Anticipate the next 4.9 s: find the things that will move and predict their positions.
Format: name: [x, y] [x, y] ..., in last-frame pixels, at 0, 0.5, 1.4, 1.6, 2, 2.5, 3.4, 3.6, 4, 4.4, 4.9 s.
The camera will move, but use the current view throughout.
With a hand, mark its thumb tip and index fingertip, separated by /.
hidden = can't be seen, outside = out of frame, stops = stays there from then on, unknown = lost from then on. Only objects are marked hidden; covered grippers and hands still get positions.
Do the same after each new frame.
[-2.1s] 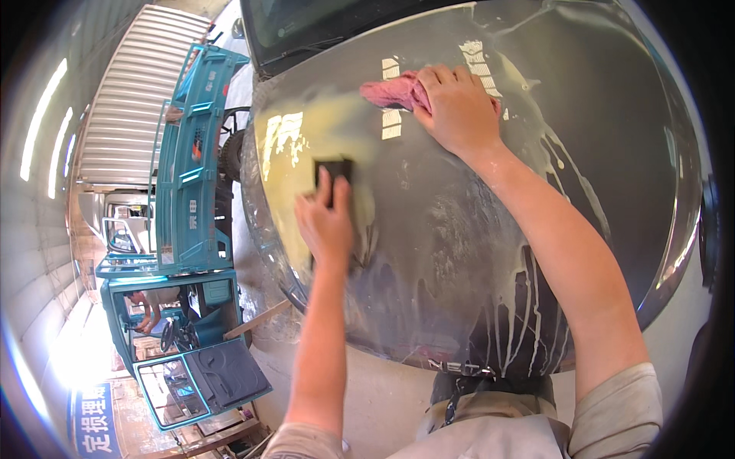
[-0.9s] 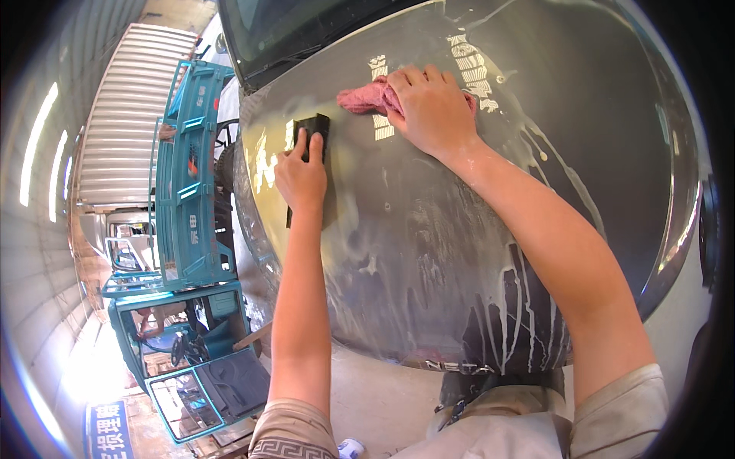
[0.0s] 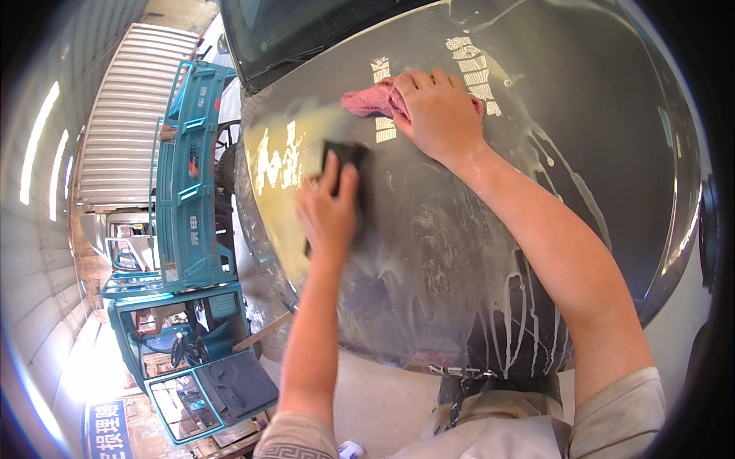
pink cloth: [381, 101] [383, 99] [424, 76] [418, 79] [423, 76] [417, 80] [399, 82] [413, 81] [395, 84] [409, 83] [412, 82]
black sandpaper sheet: [339, 189] [362, 209] [367, 197] [353, 185] [366, 198] [353, 189] [308, 135] [343, 168] [307, 131] [348, 197] [368, 231]
long green sanding block: [336, 195] [359, 214] [365, 203] [351, 191] [363, 204] [352, 194] [306, 141] [340, 174] [305, 137] [346, 203] [366, 236]
left hand: [351, 173]/[331, 159] [372, 193]/[350, 174] [382, 184]/[359, 164] [366, 161]/[347, 145] [381, 185]/[359, 165] [367, 174]/[346, 157] [326, 113]/[309, 110] [352, 156]/[333, 144] [319, 105]/[306, 105] [359, 182]/[341, 164] [376, 223]/[354, 201]
right hand: [400, 110]/[397, 84] [399, 105]/[402, 82] [425, 64]/[438, 50] [422, 69]/[435, 53] [422, 68]/[436, 54] [415, 67]/[427, 55] [405, 70]/[415, 55] [411, 70]/[423, 58] [398, 70]/[412, 56] [411, 71]/[424, 61] [416, 69]/[430, 58]

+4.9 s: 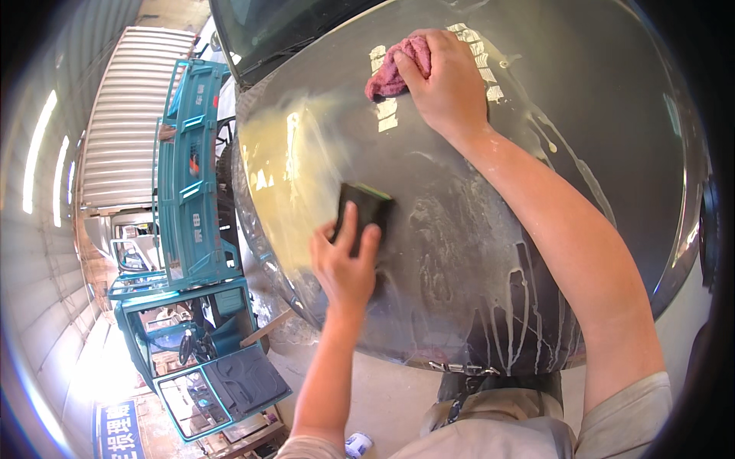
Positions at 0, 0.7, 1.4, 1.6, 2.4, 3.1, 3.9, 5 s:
pink cloth: [399, 67] [399, 66] [390, 73] [409, 61] [331, 127] [431, 123] [471, 119] [479, 105]
black sandpaper sheet: [361, 226] [311, 189] [291, 180] [353, 243] [321, 218] [297, 184] [343, 243] [329, 255]
long green sanding block: [358, 232] [310, 196] [290, 186] [351, 252] [321, 218] [297, 184] [342, 250] [328, 261]
left hand: [368, 217]/[344, 196] [322, 164]/[304, 155] [304, 153]/[290, 151] [362, 224]/[336, 207] [335, 185]/[315, 175] [309, 150]/[294, 146] [354, 227]/[331, 210] [338, 236]/[319, 218]
right hand: [401, 52]/[416, 40] [404, 49]/[416, 34] [395, 55]/[408, 39] [407, 51]/[421, 35] [322, 129]/[328, 119] [428, 125]/[426, 116] [471, 131]/[467, 119] [478, 111]/[475, 92]

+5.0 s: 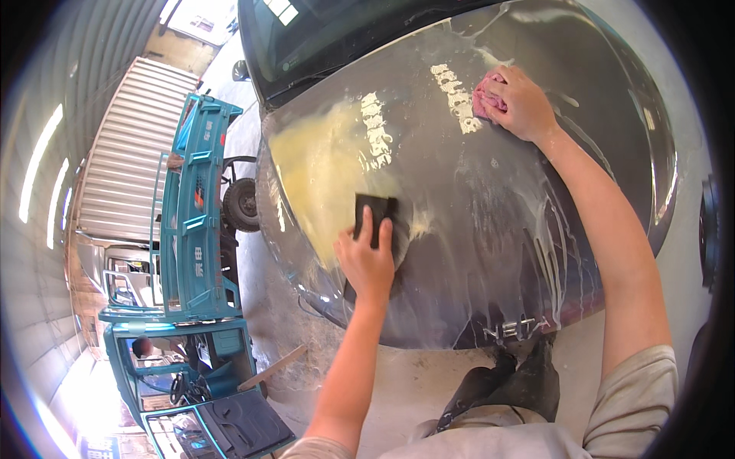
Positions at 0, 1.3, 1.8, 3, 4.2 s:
pink cloth: [489, 98] [478, 104] [483, 100] [487, 102] [544, 173]
black sandpaper sheet: [373, 235] [376, 209] [387, 228] [383, 199] [370, 184]
long green sanding block: [372, 241] [375, 215] [386, 234] [382, 205] [369, 190]
left hand: [383, 214]/[364, 201] [383, 186]/[360, 179] [394, 210]/[371, 199] [397, 182]/[374, 171] [383, 157]/[362, 153]
right hand: [489, 102]/[486, 89] [478, 101]/[480, 92] [483, 101]/[480, 93] [479, 114]/[476, 83] [532, 175]/[541, 166]

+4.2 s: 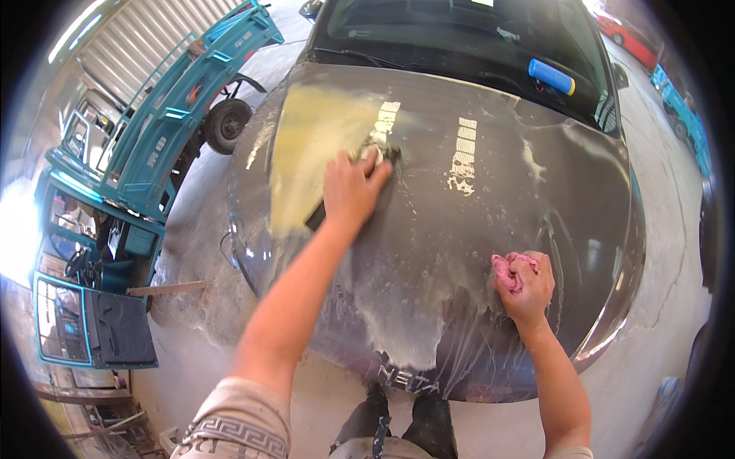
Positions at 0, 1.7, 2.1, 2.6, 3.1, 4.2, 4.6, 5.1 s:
pink cloth: [510, 271] [495, 271] [499, 263] [521, 264] [521, 230] [282, 240] [275, 270] [218, 286]
black sandpaper sheet: [358, 184] [303, 185] [315, 234] [265, 175] [211, 324] [230, 413] [209, 375] [172, 319]
long green sanding block: [354, 188] [300, 192] [313, 241] [265, 177] [208, 324] [225, 412] [203, 374] [166, 317]
left hand: [385, 169]/[369, 153] [325, 186]/[309, 174] [328, 220]/[312, 207] [268, 147]/[257, 145] [203, 303]/[203, 299] [212, 396]/[220, 400] [190, 361]/[204, 360] [159, 304]/[173, 304]
right hand: [499, 266]/[511, 264] [494, 267]/[507, 265] [500, 266]/[510, 261] [505, 263]/[515, 257] [493, 232]/[495, 220] [250, 248]/[249, 245] [239, 277]/[236, 275] [187, 285]/[190, 279]

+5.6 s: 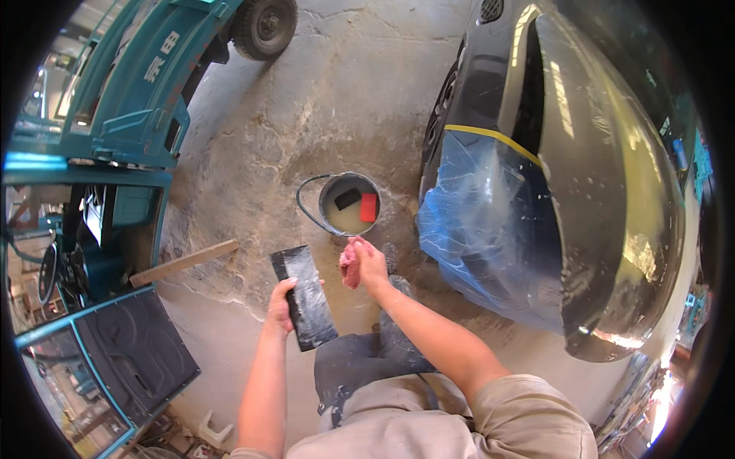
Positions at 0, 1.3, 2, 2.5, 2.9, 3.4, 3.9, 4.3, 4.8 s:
pink cloth: [350, 263] [381, 254] [370, 242] [379, 231] [384, 224] hidden hidden hidden hidden
black sandpaper sheet: [304, 297] [352, 228] [338, 211] [279, 224] [267, 228] [272, 216] [275, 185] [235, 110] [223, 87]
long green sanding block: [304, 297] [352, 226] [352, 196] [352, 196] [352, 196] [352, 196] hidden hidden hidden
small green and black sanding block: [347, 200] [347, 200] [347, 200] [347, 200] [347, 197] [346, 194] [346, 189] [331, 126] [311, 116]
left hand: [292, 279]/[311, 274] [358, 205]/[354, 206] [339, 209]/[333, 213] [275, 214]/[253, 204] [266, 225]/[257, 219] [278, 228]/[273, 215] [267, 183]/[263, 184] [220, 119]/[216, 115] [197, 119]/[194, 91]
right hand: [356, 242]/[348, 240] [388, 228]/[381, 226] [372, 217]/[368, 218] [347, 216]/[349, 202] [350, 211]/[352, 210] [342, 208]/[336, 201] [357, 178]/[359, 170] [359, 104]/[363, 98] [323, 67]/[331, 60]

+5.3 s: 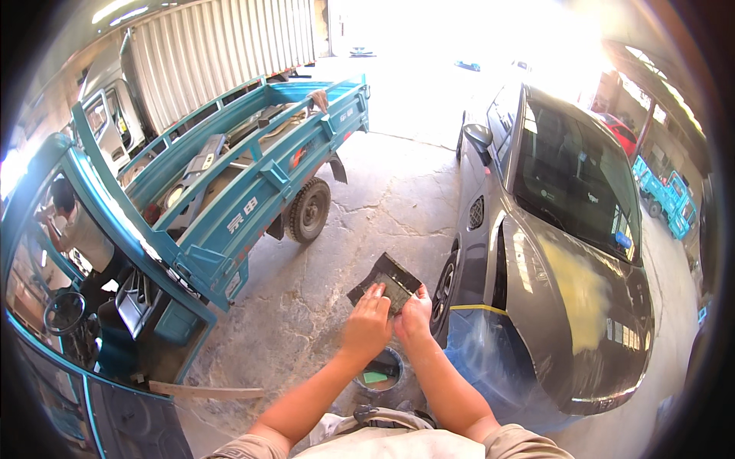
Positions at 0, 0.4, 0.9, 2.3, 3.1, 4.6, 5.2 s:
black sandpaper sheet: [386, 286] [385, 308] [374, 305] [380, 300] [370, 300] [362, 315] [348, 323]
small green and black sanding block: [396, 297] [387, 309] [375, 306] [380, 303] [371, 302] [363, 315] [348, 322]
left hand: [386, 315]/[383, 306] [383, 294]/[369, 281] [373, 288]/[366, 282] [375, 281]/[376, 280] [349, 276]/[361, 281] [350, 296]/[368, 302] [331, 307]/[353, 315]
right hand: [401, 284]/[408, 278] [408, 283]/[407, 277] [391, 284]/[394, 271] [402, 274]/[401, 279] [394, 274]/[396, 275] [357, 314]/[364, 298] [358, 328]/[365, 322]

